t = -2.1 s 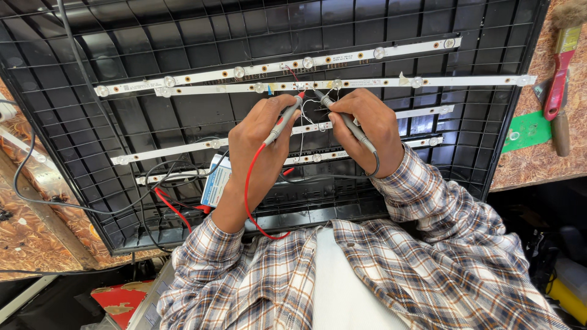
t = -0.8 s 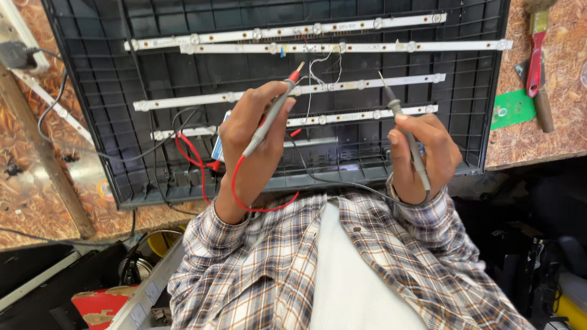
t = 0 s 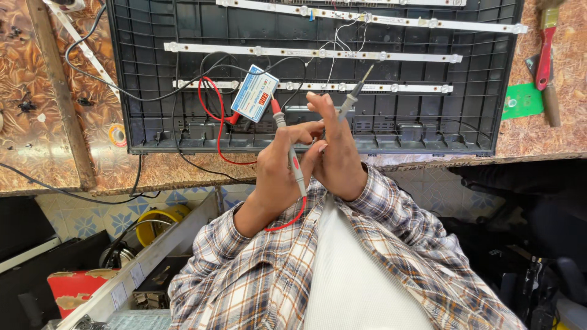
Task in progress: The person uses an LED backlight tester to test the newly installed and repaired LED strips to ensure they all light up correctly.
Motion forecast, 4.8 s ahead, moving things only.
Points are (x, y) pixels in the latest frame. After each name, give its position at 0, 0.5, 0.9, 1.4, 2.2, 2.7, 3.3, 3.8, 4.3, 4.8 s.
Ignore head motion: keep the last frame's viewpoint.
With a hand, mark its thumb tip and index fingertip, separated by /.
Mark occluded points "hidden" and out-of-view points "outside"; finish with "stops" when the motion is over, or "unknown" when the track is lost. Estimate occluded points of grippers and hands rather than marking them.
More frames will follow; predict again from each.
red-tipped test probe: (289, 147) (281, 144) (217, 142) (201, 145) (188, 141) (214, 140) (293, 173) (303, 171) (305, 171) (306, 165)
black-tipped test probe: (341, 112) (329, 111) (256, 94) (237, 93) (220, 91) (253, 93) (345, 190) (361, 194) (360, 187) (357, 178)
blue and white LED tester box: (255, 93) (255, 93) (255, 93) (250, 92) (245, 107) stops
small red probe cap: (314, 97) (314, 97) (314, 97) (314, 97) (314, 97) (327, 94) (356, 87) (320, 104) (320, 118) (317, 122)
left hand: (321, 142)/(308, 143) (311, 137)/(295, 144) (251, 126)/(233, 141) (235, 129)/(217, 145) (220, 125)/(201, 140) (244, 128)/(226, 138) (309, 190)/(297, 199) (311, 195)/(306, 200) (323, 189)/(315, 192) (320, 179)/(311, 185)
right hand: (307, 139)/(325, 98) (312, 133)/(313, 97) (292, 108)/(277, 106) (260, 95)/(235, 86) (311, 91)/(304, 86) (311, 102)/(316, 103) (357, 84)/(356, 80) (326, 99)/(315, 100) (322, 109)/(312, 114) (318, 118)/(308, 122)

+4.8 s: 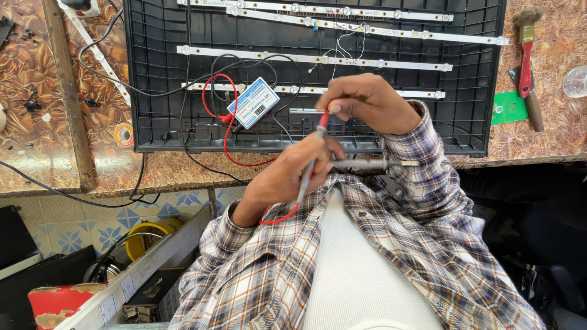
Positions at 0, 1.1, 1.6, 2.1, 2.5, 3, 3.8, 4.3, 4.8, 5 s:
red-tipped test probe: (314, 154) (259, 128) (269, 128) (271, 130) (271, 126) (261, 104) (235, 98) outside (2, 103) (46, 105)
black-tipped test probe: (363, 165) (304, 100) (317, 109) (320, 110) (327, 111) (300, 87) (246, 77) (120, 78) outside (34, 77)
blue and white LED tester box: (253, 103) (253, 103) (253, 103) (253, 103) (253, 103) (249, 98) (252, 98) outside (24, 93) (67, 98)
small red probe cap: (326, 112) (234, 80) (251, 81) (253, 81) (257, 78) (238, 64) (204, 71) (82, 80) outside outside
small black probe cap: hidden hidden (365, 78) (360, 82) (353, 94) (324, 68) hidden hidden hidden hidden
left hand: (327, 168)/(319, 172) (277, 124)/(273, 134) (289, 133)/(282, 140) (291, 136)/(284, 141) (292, 131)/(283, 141) (273, 112)/(271, 112) (269, 110)/(251, 105) outside (55, 98)/(8, 102) (94, 104)/(53, 103)
right hand: (327, 106)/(317, 112) (323, 106)/(323, 100) (368, 74)/(363, 73) (365, 77)/(360, 75) (363, 88)/(356, 88) (347, 90)/(345, 68) (351, 110)/(344, 98) (352, 112)/(344, 104) (353, 123)/(348, 113) (366, 118)/(360, 108)

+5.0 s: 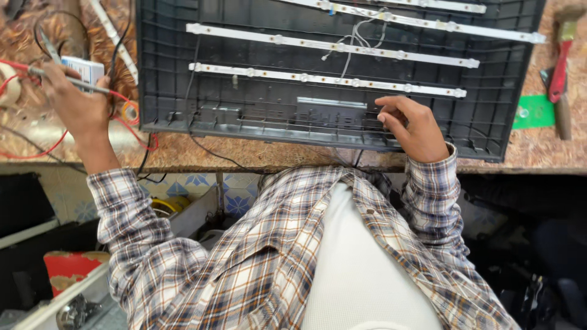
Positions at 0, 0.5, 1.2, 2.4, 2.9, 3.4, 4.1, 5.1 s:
red-tipped test probe: (62, 79) (95, 67) (104, 65) stops
black-tipped test probe: (51, 50) (69, 47) (88, 49) stops
blue and white LED tester box: (83, 73) (99, 81) (105, 82) stops
small red probe cap: (13, 64) (54, 54) (66, 51) stops
white LED strip: (335, 46) (335, 46) (336, 47) (333, 80) (356, 76) stops
left hand: (109, 80)/(69, 77) (118, 89)/(81, 52) (266, 57)/(268, 46) (350, 76)/(344, 79) (360, 75)/(351, 82) (362, 76)/(357, 81) stops
right hand: (382, 114)/(377, 103) (421, 69)/(424, 57) (412, 56)/(413, 56) (359, 71)/(363, 72) (373, 70)/(372, 74) (375, 69)/(373, 74) stops

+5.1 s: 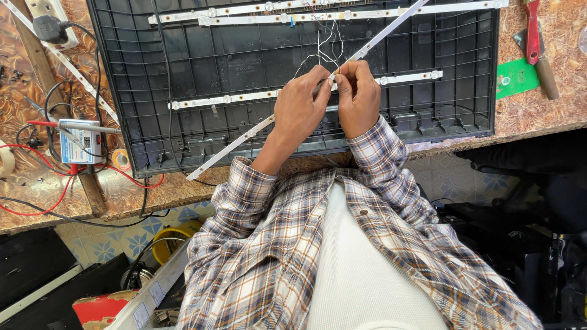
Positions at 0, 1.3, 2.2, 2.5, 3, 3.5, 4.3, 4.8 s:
long white LED strip with wires and blue tape: (349, 16) (349, 16) (349, 16) (349, 16) (349, 16) (348, 28) stops
left hand: (328, 80)/(326, 86) (329, 81)/(328, 84) (325, 83)/(338, 69) (326, 83)/(337, 66) (325, 87)/(334, 72) (329, 81)/(330, 85) (321, 81)/(332, 70) (321, 82)/(329, 68)
right hand: (340, 72)/(341, 75) (342, 69)/(343, 75) (340, 73)/(340, 66) (337, 72)/(337, 66) (345, 67)/(342, 64) (339, 69)/(340, 68) (334, 73)/(332, 68) (333, 71)/(329, 67)

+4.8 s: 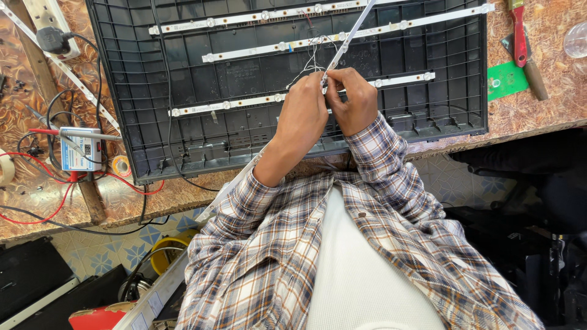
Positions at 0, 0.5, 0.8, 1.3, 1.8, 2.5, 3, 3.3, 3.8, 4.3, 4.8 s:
white LED strip: (324, 81) (328, 78) (328, 80) (328, 80) (330, 79) (329, 83) (330, 82) (329, 83) (327, 86) (326, 94) (299, 123)
long white LED strip with wires and blue tape: (343, 36) (343, 36) (343, 36) (343, 36) (343, 36) (343, 36) (343, 36) (343, 36) (343, 36) (343, 36) (361, 44)
left hand: (318, 87)/(326, 74) (321, 89)/(328, 71) (324, 92)/(330, 71) (324, 94)/(329, 74) (327, 96)/(330, 75) (326, 88)/(332, 77) (332, 85)/(332, 83) (331, 86)/(332, 83) (332, 85)/(332, 84) (329, 92)/(325, 99) (327, 117)/(321, 124)
right hand: (330, 76)/(326, 73) (335, 76)/(335, 73) (337, 77)/(336, 72) (335, 79)/(335, 75) (334, 79)/(334, 75) (340, 79)/(339, 71) (340, 79)/(338, 73) (340, 79)/(340, 75) (340, 80)/(341, 75) (361, 69)/(360, 69) (381, 39)/(382, 41)

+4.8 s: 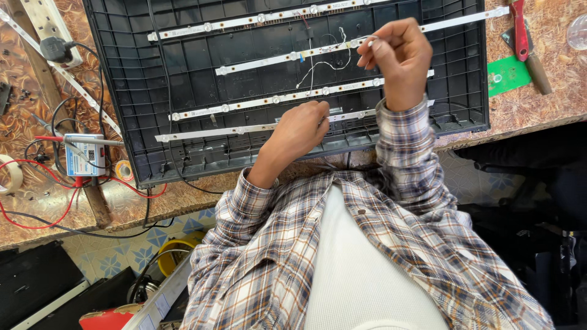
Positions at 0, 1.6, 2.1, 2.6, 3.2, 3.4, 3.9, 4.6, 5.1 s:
white LED strip: (298, 124) (304, 125) (301, 109) stops
long white LED strip with wires and blue tape: (356, 43) hidden outside stops
white LED strip with red lead: (281, 16) (281, 16) (281, 16) (288, 16) (296, 16) (281, 20) (286, 19) (279, 22) (271, 20)
black power cable: (169, 82) (169, 82) (169, 82) (169, 82) (169, 82) (169, 82) (148, 18) outside outside
left hand: (325, 117)/(319, 125) (339, 122)/(348, 113) (337, 109)/(329, 112) (338, 99)/(332, 102) (176, 35)/(183, 30) (149, 40)/(161, 35) (163, 22)/(154, 30) (122, 15)/(134, 11) outside

